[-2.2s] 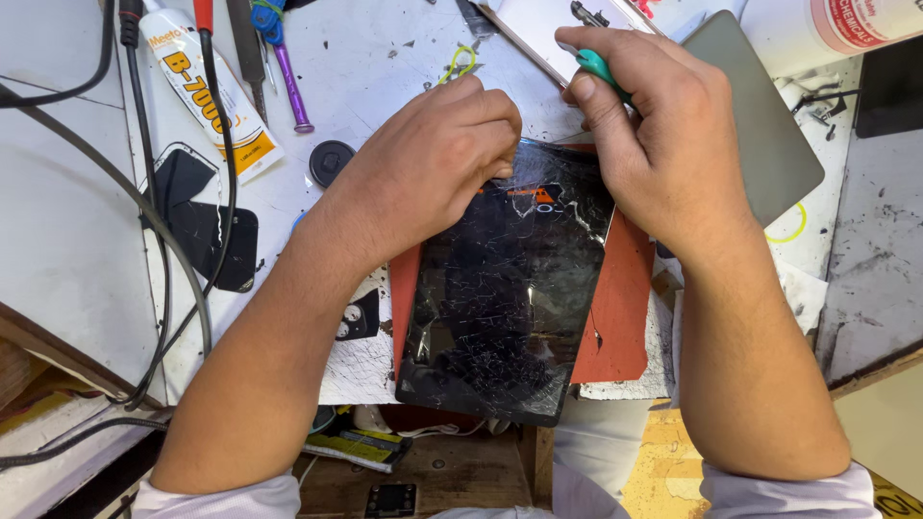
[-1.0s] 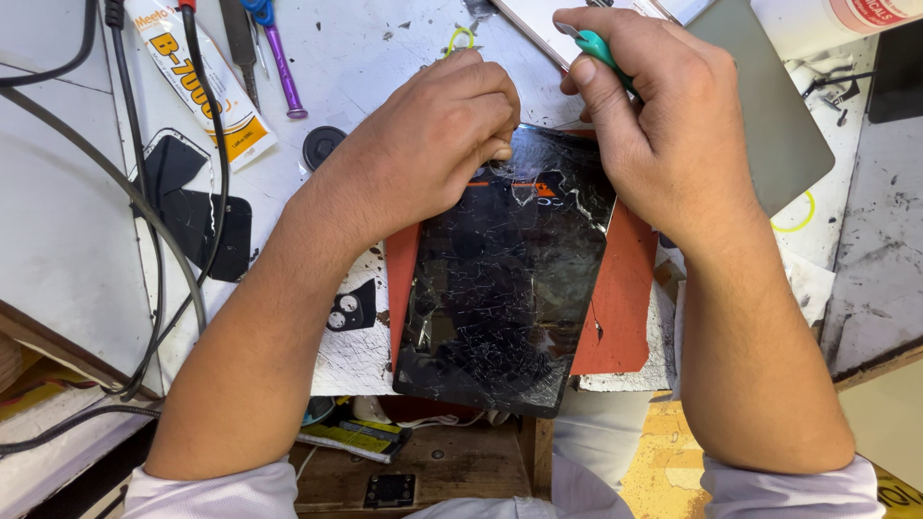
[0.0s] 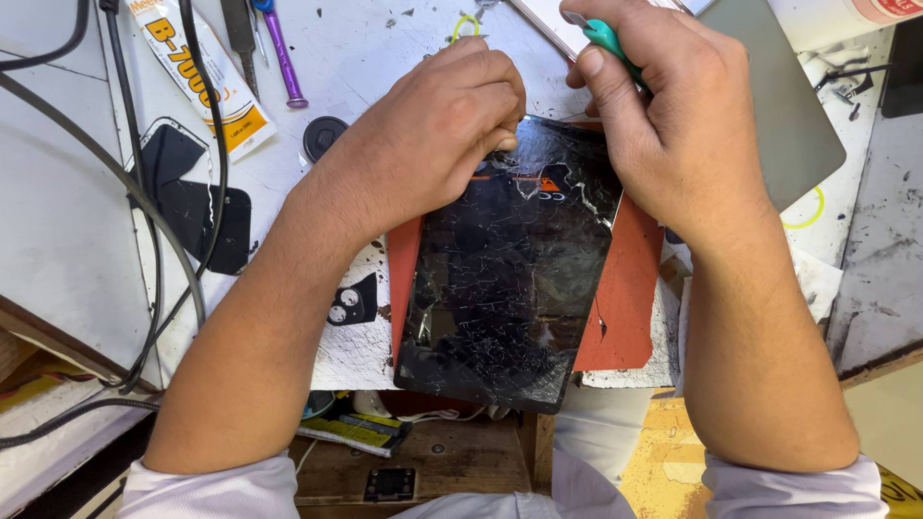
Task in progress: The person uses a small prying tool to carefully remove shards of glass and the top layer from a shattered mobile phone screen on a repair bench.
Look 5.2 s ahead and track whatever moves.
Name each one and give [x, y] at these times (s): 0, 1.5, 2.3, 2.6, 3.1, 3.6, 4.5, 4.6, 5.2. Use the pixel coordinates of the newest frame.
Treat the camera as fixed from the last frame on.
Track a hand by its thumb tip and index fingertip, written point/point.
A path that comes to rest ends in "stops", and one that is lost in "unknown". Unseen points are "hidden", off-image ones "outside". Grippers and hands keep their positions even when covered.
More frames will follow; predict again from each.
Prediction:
green-handled blade tool: [603, 37] [599, 45] [595, 49] [589, 50] [587, 51] [584, 56] stops
left hand: [520, 145]/[510, 123] [474, 88]/[470, 86] [484, 189]/[511, 138] [495, 204]/[517, 166] [492, 198]/[510, 164] [496, 198]/[516, 154] [500, 193]/[504, 172] stops
right hand: [603, 52]/[580, 17] [587, 65]/[575, 20] [579, 69]/[579, 14] [574, 68]/[571, 16] [571, 70]/[566, 21] [567, 74]/[566, 25] [566, 72]/[567, 33] stops

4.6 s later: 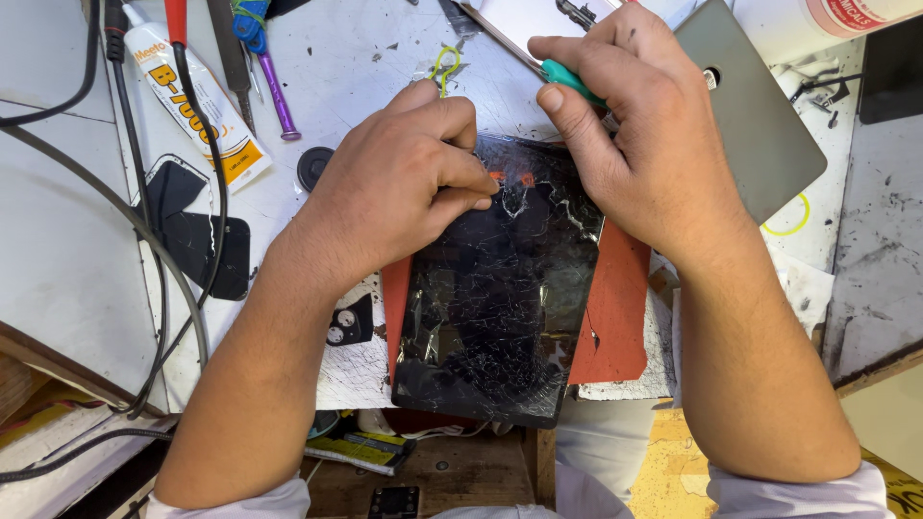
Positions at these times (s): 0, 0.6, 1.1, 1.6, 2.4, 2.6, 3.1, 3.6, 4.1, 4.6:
green-handled blade tool: [560, 74] [558, 77] [556, 76] [556, 78] [552, 74] [548, 78] [549, 89] [567, 77] [570, 86] [561, 133]
left hand: [490, 208]/[487, 191] [489, 208]/[486, 189] [483, 207]/[474, 186] [494, 162]/[469, 100] [496, 177]/[452, 86] [486, 177]/[449, 88] [481, 175]/[443, 81] [483, 176]/[445, 80] [470, 151]/[452, 83] [409, 61]/[388, 69]
right hand: [546, 92]/[541, 45] [546, 92]/[541, 50] [544, 92]/[544, 58] [543, 95]/[539, 48] [541, 89]/[533, 48] [538, 98]/[534, 56] [541, 108]/[534, 69] [551, 92]/[570, 42] [554, 99]/[588, 70] [547, 148]/[578, 128]

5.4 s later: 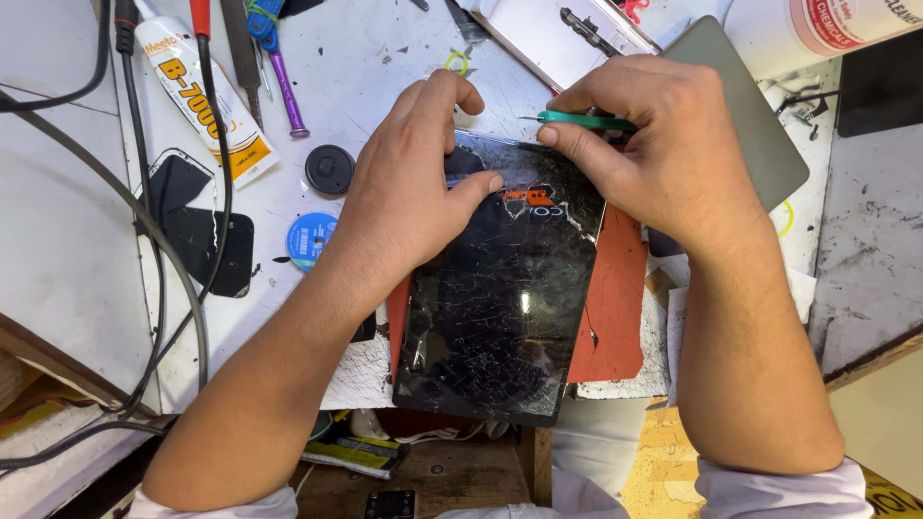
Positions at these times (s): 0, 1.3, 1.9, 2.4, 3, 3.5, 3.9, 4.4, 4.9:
green-handled blade tool: [561, 118] [551, 106] [548, 111] [584, 82] [544, 109] [511, 169] stops
shattered black screen panel: [499, 278] [500, 279] [512, 281] [531, 269] [480, 249] [425, 259] [426, 259] stops
left hand: [497, 184]/[470, 111] [419, 63]/[393, 120] [466, 113]/[432, 128] [492, 126]/[451, 114] [435, 134]/[435, 96] [409, 141]/[417, 103] [444, 131]/[431, 101] [430, 132]/[415, 133] [427, 141]/[416, 137]
right hand: [546, 131]/[567, 110] [560, 122]/[547, 81] [555, 132]/[548, 95] [597, 108]/[586, 71] [554, 124]/[564, 105] [537, 185]/[526, 160] stops

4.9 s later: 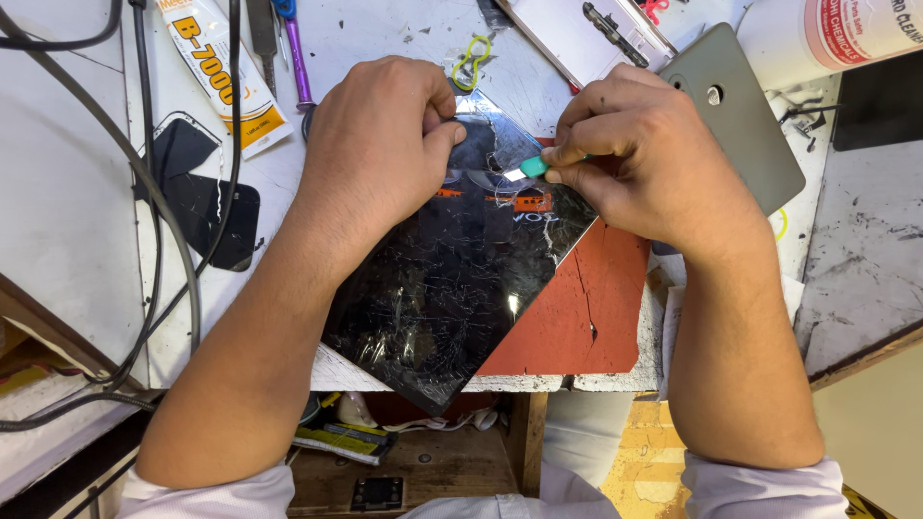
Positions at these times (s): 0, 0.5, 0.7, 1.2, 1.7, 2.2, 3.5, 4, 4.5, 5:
green-handled blade tool: [537, 166] [531, 161] [526, 157] [530, 148] [537, 163] [540, 163] [520, 153] [523, 152] [522, 150] [534, 167]
left hand: [454, 129]/[443, 125] [455, 131]/[442, 125] [456, 130]/[441, 127] [451, 130]/[441, 126] [453, 129]/[439, 124] [452, 127]/[439, 125] [452, 130]/[442, 125] [453, 136]/[441, 124] [493, 173]/[484, 153] [485, 144]/[472, 154]
right hand: [570, 177]/[556, 160] [560, 172]/[552, 154] [549, 169]/[545, 148] [550, 166]/[557, 149] [558, 177]/[562, 155] [567, 174]/[558, 157] [541, 169]/[539, 144] [538, 160]/[538, 141] [540, 158]/[546, 140] [560, 180]/[551, 154]

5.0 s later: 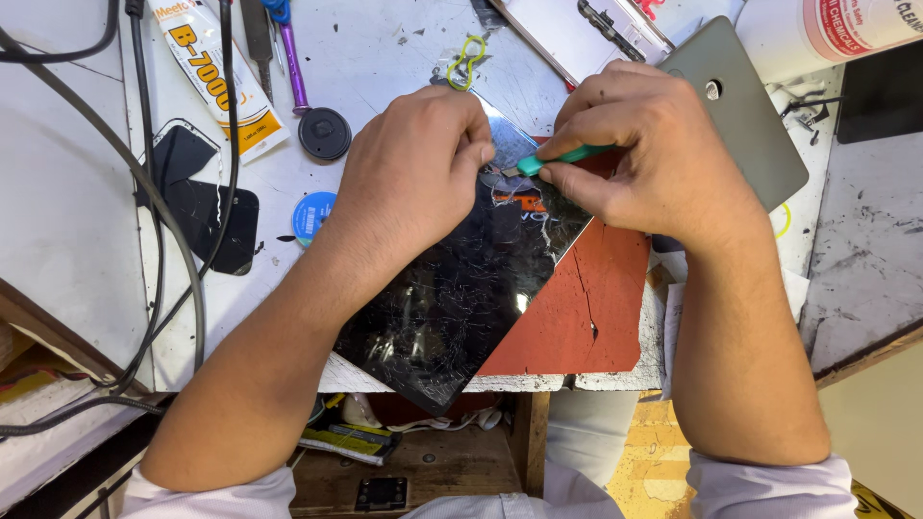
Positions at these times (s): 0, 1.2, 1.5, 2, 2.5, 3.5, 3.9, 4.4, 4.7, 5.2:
green-handled blade tool: [534, 164] [524, 159] [522, 159] [525, 163] [564, 118] [566, 115] stops
left hand: [484, 143]/[471, 153] [473, 126]/[476, 116] [473, 127]/[476, 114] [483, 178]/[496, 160] [481, 157]/[488, 164] [462, 91]/[463, 81] [428, 54]/[447, 59] [429, 80]/[428, 65] [450, 99]/[446, 70] [456, 102]/[454, 101]
right hand: [560, 177]/[550, 151] [551, 176]/[534, 152] [548, 175]/[535, 148] [549, 179]/[540, 154] [577, 108]/[580, 98] [568, 111]/[580, 99] [568, 116]/[578, 98] [557, 118]/[572, 97] stops

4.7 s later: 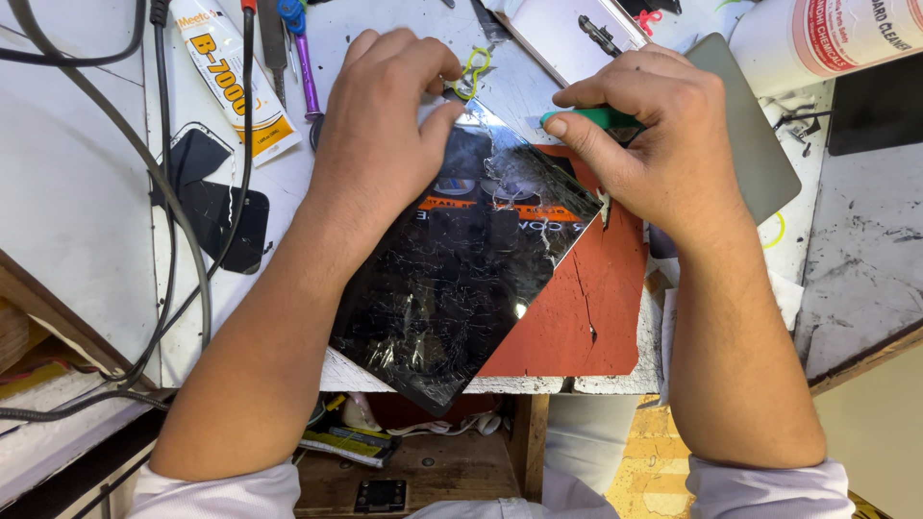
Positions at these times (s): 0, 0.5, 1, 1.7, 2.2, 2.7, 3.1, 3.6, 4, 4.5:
green-handled blade tool: [565, 117] [563, 113] [564, 117] [597, 72] [594, 73] [580, 63] [569, 39] [553, 67] [535, 149] [534, 146]
left hand: [453, 105]/[449, 76] [459, 108]/[456, 106] [441, 79]/[430, 75] [481, 184]/[487, 169] [484, 136]/[474, 135] [447, 89]/[459, 82] [450, 76]/[447, 73] [445, 109]/[428, 105] [452, 149]/[432, 122] [452, 152]/[433, 128]
right hand: [561, 126]/[574, 107] [561, 125]/[574, 106] [561, 128]/[574, 109] [599, 68]/[611, 71] [597, 71]/[607, 69] [591, 93]/[591, 49] [608, 88]/[585, 26] [592, 99]/[577, 57] [563, 162]/[547, 129] [559, 160]/[546, 130]

